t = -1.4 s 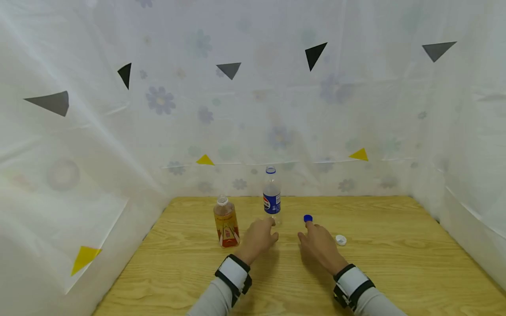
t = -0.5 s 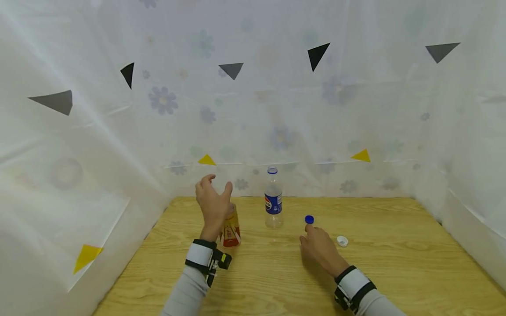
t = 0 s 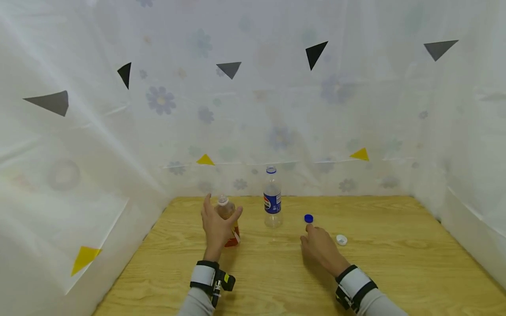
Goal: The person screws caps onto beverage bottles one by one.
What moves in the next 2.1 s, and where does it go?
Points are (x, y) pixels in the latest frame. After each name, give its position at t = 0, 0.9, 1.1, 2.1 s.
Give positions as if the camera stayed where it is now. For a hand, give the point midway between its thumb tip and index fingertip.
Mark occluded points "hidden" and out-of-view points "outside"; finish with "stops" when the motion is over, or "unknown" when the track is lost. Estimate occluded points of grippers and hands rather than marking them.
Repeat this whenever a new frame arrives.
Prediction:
iced tea bottle with yellow and red label: (228, 223) (227, 223) (228, 222) (273, 219)
left hand: (227, 200) (231, 211) (233, 211) (281, 212)

